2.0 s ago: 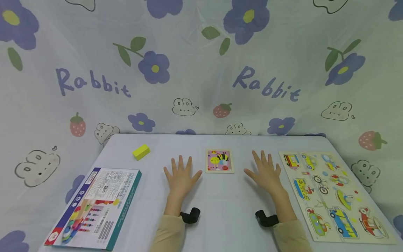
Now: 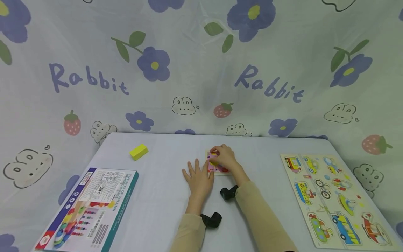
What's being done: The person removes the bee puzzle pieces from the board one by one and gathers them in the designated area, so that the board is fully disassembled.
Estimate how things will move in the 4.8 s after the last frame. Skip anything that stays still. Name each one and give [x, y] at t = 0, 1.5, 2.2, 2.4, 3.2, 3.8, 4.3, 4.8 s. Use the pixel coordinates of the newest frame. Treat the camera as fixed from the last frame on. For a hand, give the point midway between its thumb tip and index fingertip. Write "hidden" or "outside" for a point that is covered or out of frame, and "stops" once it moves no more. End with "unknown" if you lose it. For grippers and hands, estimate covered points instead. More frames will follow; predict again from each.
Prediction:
pink corner puzzle piece with orange mark: [213, 154] [212, 153] [212, 153] [212, 153] [224, 149] [238, 151] [241, 152] [242, 153]
right hand: [206, 156] [205, 157] [205, 155] [205, 155] [220, 148] [238, 150] [240, 152] [242, 152]

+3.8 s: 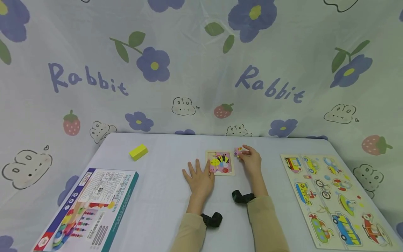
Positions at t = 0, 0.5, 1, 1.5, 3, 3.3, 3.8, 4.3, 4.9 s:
right hand: [238, 150] [240, 152] [242, 152] [239, 150] [211, 157] [211, 158] [216, 153] stops

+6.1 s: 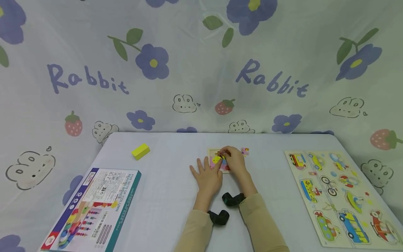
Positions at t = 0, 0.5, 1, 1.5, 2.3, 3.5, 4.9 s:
pink puzzle piece with bee antennae: [222, 153] [226, 149] [246, 147] [255, 150] [254, 150] hidden [254, 150]
right hand: [220, 153] [226, 148] [247, 145] [256, 148] [255, 148] [239, 145] [222, 157]

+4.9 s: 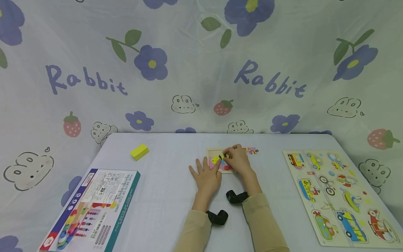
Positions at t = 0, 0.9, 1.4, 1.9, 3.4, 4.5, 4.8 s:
pink corner puzzle piece with bee stripe: [228, 153] [233, 147] [247, 143] [263, 148] stops
left hand: [215, 166] [215, 166] [215, 166] [215, 166] [215, 166] [206, 164] [206, 164]
right hand: [220, 157] [228, 147] [243, 143] [259, 147] [240, 145] [211, 161] [211, 162]

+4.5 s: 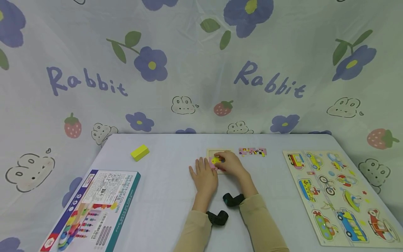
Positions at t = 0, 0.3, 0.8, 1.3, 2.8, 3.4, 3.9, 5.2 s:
puzzle piece with yellow bee face: [215, 160] [215, 161] [214, 160] [216, 157] [244, 158] [244, 158] hidden [245, 159]
right hand: [211, 161] [211, 162] [211, 161] [215, 156] [244, 157] [241, 153] [229, 152] [215, 161]

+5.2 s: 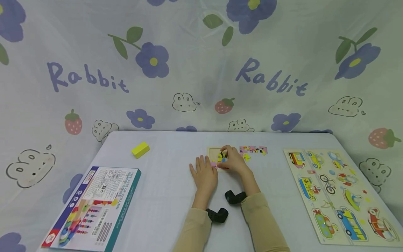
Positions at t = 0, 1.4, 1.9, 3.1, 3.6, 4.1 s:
puzzle piece with striped bee body: [222, 157] [250, 149] [255, 156] hidden [255, 155] [255, 155]
right hand: [216, 159] [248, 150] [255, 155] [235, 154] [227, 159] [227, 160]

